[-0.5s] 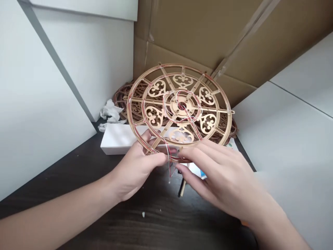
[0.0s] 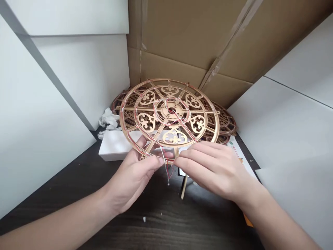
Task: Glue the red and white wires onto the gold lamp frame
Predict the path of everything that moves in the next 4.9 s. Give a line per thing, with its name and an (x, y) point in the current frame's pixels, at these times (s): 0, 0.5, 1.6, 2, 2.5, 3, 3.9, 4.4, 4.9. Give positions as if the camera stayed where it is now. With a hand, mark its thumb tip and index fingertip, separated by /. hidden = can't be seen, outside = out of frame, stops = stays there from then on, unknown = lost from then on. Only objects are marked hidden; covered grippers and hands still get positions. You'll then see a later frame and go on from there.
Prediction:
round gold lamp frame with red and white wires: (171, 117) (158, 137) (164, 138) (166, 139) stops
left hand: (167, 157)/(166, 132) (167, 169)/(164, 150) (145, 178)/(169, 177) (145, 180)/(176, 176) (152, 178)/(164, 178) (151, 178)/(163, 179) (151, 184)/(164, 183) (149, 182)/(161, 182) (152, 184)/(166, 185)
right hand: (181, 162)/(177, 163) (181, 168)/(185, 178) (178, 176)/(175, 179) (178, 179)/(174, 181) (175, 182)/(173, 182) (174, 187)/(170, 182) (177, 187)/(171, 187) (176, 190)/(168, 185) (175, 187)/(168, 186)

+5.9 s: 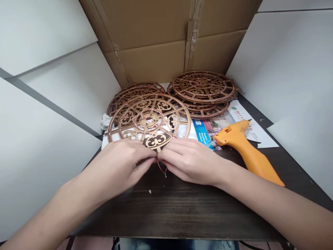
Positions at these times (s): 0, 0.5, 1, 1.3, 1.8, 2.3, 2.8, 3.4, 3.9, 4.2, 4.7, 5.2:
round gold lamp frame with red and white wires: (150, 123) (150, 122) (150, 121) (151, 122) (150, 119) (150, 119) (150, 122) (147, 124) (147, 124) (147, 123) (143, 124) (136, 130)
orange hot glue gun: (246, 148) (246, 148) (246, 148) (246, 148) (246, 148) (246, 148) (246, 148) (246, 148) (246, 148) (246, 148) (246, 147) (217, 128)
left hand: (153, 158)/(154, 164) (152, 158)/(147, 164) (153, 158)/(147, 166) (151, 158)/(145, 167) (155, 157)/(148, 167) (154, 158)/(148, 166) (153, 159)/(157, 156) (139, 166)/(145, 163) (139, 164)/(146, 162) (140, 162)/(148, 160) (139, 164)/(146, 160) (137, 165)/(142, 163)
right hand: (164, 161)/(163, 162) (164, 159)/(160, 157) (165, 160)/(163, 160) (165, 161)/(163, 162) (166, 160)/(163, 161) (166, 160)/(164, 162) (164, 159)/(164, 160) (164, 160)/(159, 157) (164, 161)/(160, 158) (170, 149)/(168, 143) (236, 150)/(251, 150) (241, 124)/(202, 123)

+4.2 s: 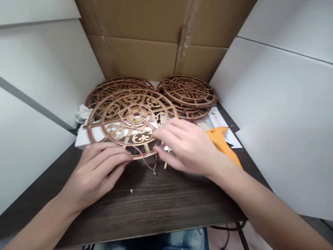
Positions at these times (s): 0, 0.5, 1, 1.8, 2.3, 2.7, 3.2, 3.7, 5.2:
round gold lamp frame with red and white wires: (134, 119) (130, 120) (121, 126) (125, 123) (126, 123) (125, 123) (126, 120) (128, 119) (127, 123)
orange hot glue gun: (221, 142) (220, 148) (198, 130) (176, 164) (173, 165) (173, 166) (174, 164) (177, 166) (177, 169)
left hand: (123, 160)/(132, 157) (122, 162)/(130, 158) (119, 163)/(125, 161) (119, 158)/(127, 155) stops
right hand: (157, 146)/(155, 141) (213, 150)/(223, 150) (221, 127)/(188, 124) (195, 160)/(167, 166) (191, 163)/(164, 172) (189, 163)/(163, 172) (187, 160)/(167, 169) (187, 165)/(170, 172) (187, 177)/(166, 176)

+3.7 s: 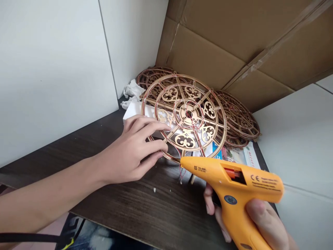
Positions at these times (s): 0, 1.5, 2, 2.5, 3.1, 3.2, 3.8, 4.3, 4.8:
round gold lamp frame with red and white wires: (186, 117) (185, 120) (185, 121) (186, 123) (187, 124) (187, 123) stops
orange hot glue gun: (233, 195) (238, 201) hidden hidden (259, 167) stops
left hand: (159, 151)/(165, 152) (160, 151)/(166, 152) (161, 150)/(167, 151) (159, 152)/(167, 152) (162, 156)/(170, 157) (160, 154)/(170, 158) (159, 155)/(174, 158) (162, 157)/(174, 160) (165, 158)/(174, 160)
right hand: (254, 203)/(208, 193) (258, 221)/(213, 199) unknown

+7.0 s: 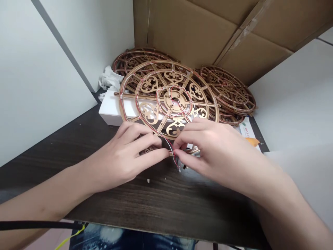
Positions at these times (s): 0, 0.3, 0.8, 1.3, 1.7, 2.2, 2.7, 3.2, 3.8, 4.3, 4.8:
round gold lamp frame with red and white wires: (171, 104) (171, 104) (171, 105) (173, 104) (174, 108) (176, 108) (188, 109) (196, 113) (197, 111) (201, 108) (196, 110)
left hand: (150, 150)/(169, 152) (150, 150)/(169, 153) (149, 152)/(169, 155) (149, 149)/(169, 153) (146, 147)/(173, 155) (150, 152)/(164, 150) (168, 144)/(163, 140) (183, 150)/(177, 147) (176, 148)/(177, 141) (177, 145)/(178, 136) (165, 149)/(178, 150)
right hand: (180, 148)/(181, 153) (184, 149)/(181, 152) (178, 150)/(182, 153) (179, 148)/(182, 152) (195, 146)/(187, 147) (193, 157)/(195, 152) (196, 148)/(195, 151) (193, 149)/(192, 152) (195, 149)/(194, 153) (193, 148)/(189, 151) (192, 148)/(193, 150)

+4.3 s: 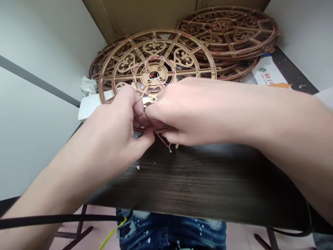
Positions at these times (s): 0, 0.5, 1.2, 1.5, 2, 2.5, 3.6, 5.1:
round gold lamp frame with red and white wires: (156, 76) (152, 81) (147, 81) (146, 80) (145, 81) (146, 81) (145, 77) (142, 81)
left hand: (150, 128)/(140, 119) (139, 135)/(148, 132) (142, 135)/(150, 133) (143, 135)/(148, 131) (142, 133)/(147, 131) (144, 135)/(145, 133) (144, 123)/(131, 130) (145, 130)/(145, 132)
right hand: (169, 126)/(164, 130) (164, 126)/(167, 128) (161, 129)/(163, 129) (160, 132)/(158, 129) (156, 134)/(157, 130) (160, 131)/(161, 130) (158, 127)/(169, 130) (163, 136)/(158, 129)

